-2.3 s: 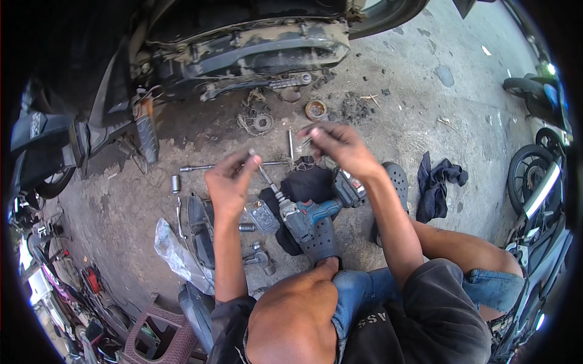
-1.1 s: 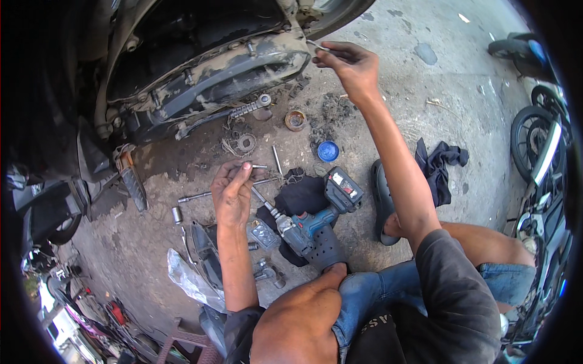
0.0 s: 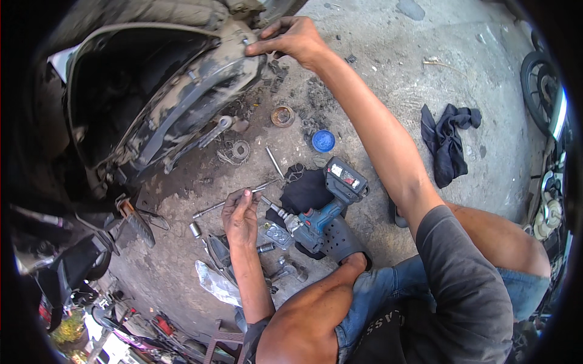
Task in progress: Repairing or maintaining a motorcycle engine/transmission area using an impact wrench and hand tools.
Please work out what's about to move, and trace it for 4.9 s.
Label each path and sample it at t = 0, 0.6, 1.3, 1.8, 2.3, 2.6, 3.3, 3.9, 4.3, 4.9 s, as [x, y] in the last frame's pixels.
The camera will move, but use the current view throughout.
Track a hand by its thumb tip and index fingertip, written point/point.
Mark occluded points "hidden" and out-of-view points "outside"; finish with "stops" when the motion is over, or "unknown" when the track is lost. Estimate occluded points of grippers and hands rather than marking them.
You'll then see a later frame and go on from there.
steel bolt: [258, 190] [261, 129] [236, 101] [224, 99] hidden hidden hidden hidden hidden hidden
left hand: [246, 194]/[244, 192] [267, 137]/[263, 131] [247, 167]/[246, 168] [248, 165]/[245, 170] [266, 157]/[256, 155] [261, 168]/[250, 163] [199, 262]/[205, 254] [256, 275]/[245, 267] [260, 275]/[255, 269] [250, 279]/[249, 276]
right hand: [249, 51]/[265, 39] [263, 109]/[251, 117] [240, 110]/[237, 104] [232, 108]/[225, 105] [226, 106]/[216, 104] [223, 107]/[216, 102] [235, 90]/[228, 90] [258, 84]/[251, 93] [263, 99]/[261, 106] [267, 127]/[269, 127]

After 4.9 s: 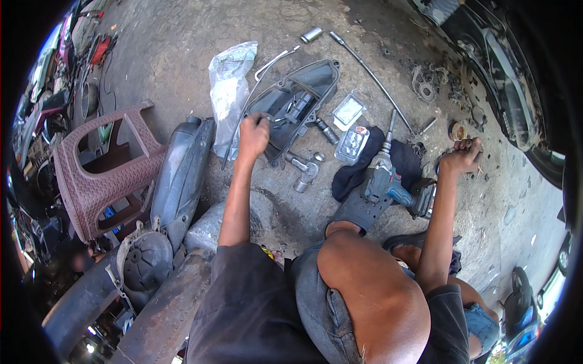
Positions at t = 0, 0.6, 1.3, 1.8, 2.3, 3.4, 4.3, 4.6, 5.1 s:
black plastic air filter cover: [293, 106] [294, 110] [307, 117] [310, 116] [312, 113] [302, 113] stops
handful of steel bolts: [265, 118] [264, 123] [262, 130] hidden hidden [309, 112] [380, 122] [390, 75] [397, 16]
steel bolt: hidden hidden hidden hidden hidden hidden hidden [395, 85] [410, 12]
left hand: [266, 122]/[268, 119] [272, 124]/[269, 122] [242, 119]/[261, 119] [299, 107]/[295, 106] [295, 120]/[295, 116] [287, 92]/[318, 81] [381, 101]/[398, 107] [389, 71]/[399, 78] [408, 11]/[410, 14]
right hand: [476, 140]/[472, 139] [291, 97]/[291, 98] [307, 107]/[308, 105] [308, 90]/[311, 89] [303, 95]/[305, 95] [357, 90]/[357, 79] [404, 130]/[403, 119] [400, 74]/[402, 73] [429, 97]/[422, 98]

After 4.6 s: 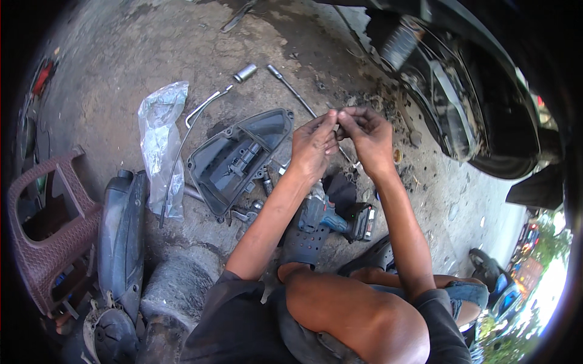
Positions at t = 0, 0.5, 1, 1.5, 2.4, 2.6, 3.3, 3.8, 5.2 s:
handful of steel bolts: [330, 114] [339, 49] [357, 37] [360, 34] [343, 37] [350, 86] [342, 133] [320, 130] hidden
steel bolt: [336, 126] [353, 44] [368, 33] hidden hidden hidden hidden hidden hidden
steel bolt: hidden hidden hidden hidden hidden hidden [367, 129] [382, 76] [406, 85]
left hand: [332, 113]/[341, 118] [352, 44]/[352, 46] [369, 33]/[368, 33] [368, 30]/[366, 29] [370, 32]/[362, 32] [352, 66]/[359, 68] [343, 114]/[353, 111] [313, 118]/[329, 116] [318, 101]/[333, 103]
right hand: [343, 115]/[343, 113] [370, 133]/[361, 134] [383, 154]/[376, 154] [382, 154]/[375, 154] [385, 156]/[376, 155] [381, 138]/[376, 136] [369, 134]/[372, 132] [385, 81]/[381, 78] [407, 88]/[406, 85]

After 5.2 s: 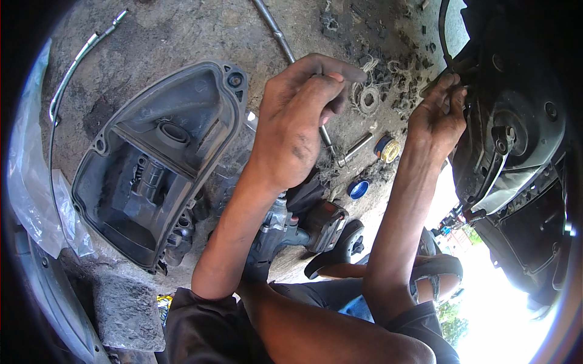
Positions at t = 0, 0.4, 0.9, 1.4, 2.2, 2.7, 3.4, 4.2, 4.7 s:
left hand: [333, 74]/[359, 83] [349, 78]/[372, 80] [359, 111]/[370, 107] [339, 132]/[353, 128] [319, 143]/[330, 136] [295, 154]/[308, 147] [293, 152]/[302, 159] [284, 171]/[291, 173] [270, 180]/[279, 177]
right hand: [463, 94]/[461, 86] [465, 101]/[458, 90] [460, 95]/[455, 91] [456, 91]/[452, 86] [460, 84]/[453, 79] [467, 90]/[463, 81] [474, 97]/[469, 89] [461, 54]/[460, 51] [470, 39]/[474, 37]

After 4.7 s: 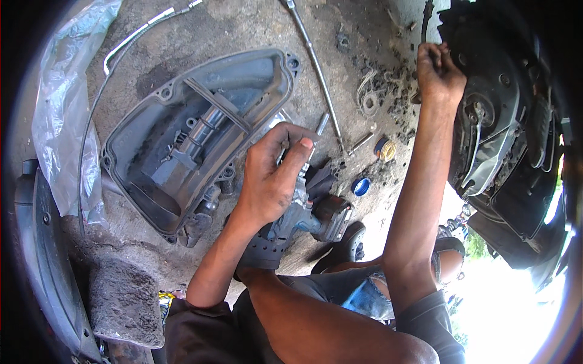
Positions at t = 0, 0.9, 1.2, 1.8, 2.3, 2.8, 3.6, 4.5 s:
cordless impact wrench: [299, 217] [299, 217] [299, 217] [312, 228] [393, 214] [413, 206] [382, 174] [417, 198]
left hand: [309, 141]/[311, 145] [309, 151]/[307, 157] [317, 142]/[306, 146] [373, 173]/[345, 170] [478, 190]/[457, 181] [481, 178]/[461, 170] [496, 158]/[470, 169] [483, 165]/[461, 164]
right hand: [447, 50]/[450, 48] [446, 55]/[428, 51] [355, 159]/[354, 143] [305, 229]/[327, 205] [360, 170]/[361, 164] [384, 169]/[391, 163] [402, 169]/[388, 143] [385, 166]/[399, 159]

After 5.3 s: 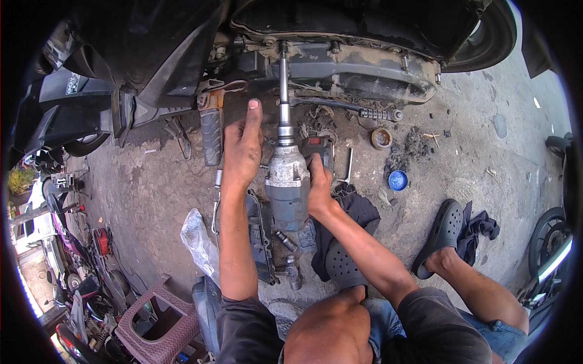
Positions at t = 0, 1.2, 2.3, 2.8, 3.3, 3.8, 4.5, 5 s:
cordless impact wrench: [289, 184] [378, 210] [392, 190] [392, 185] [394, 193] [414, 196] [424, 185] [426, 177]
left hand: [257, 103]/[263, 135] [399, 144]/[387, 160] [388, 127]/[373, 148] [385, 130]/[372, 153] [420, 144]/[410, 156] [437, 155]/[421, 164] [442, 140]/[424, 153] [436, 133]/[419, 146]
right hand: [291, 176]/[303, 165] [359, 198]/[361, 195] [389, 177]/[399, 169] [383, 173]/[393, 162] [383, 184]/[398, 168] [396, 179]/[401, 171] [405, 168]/[413, 158] [406, 162]/[412, 152]

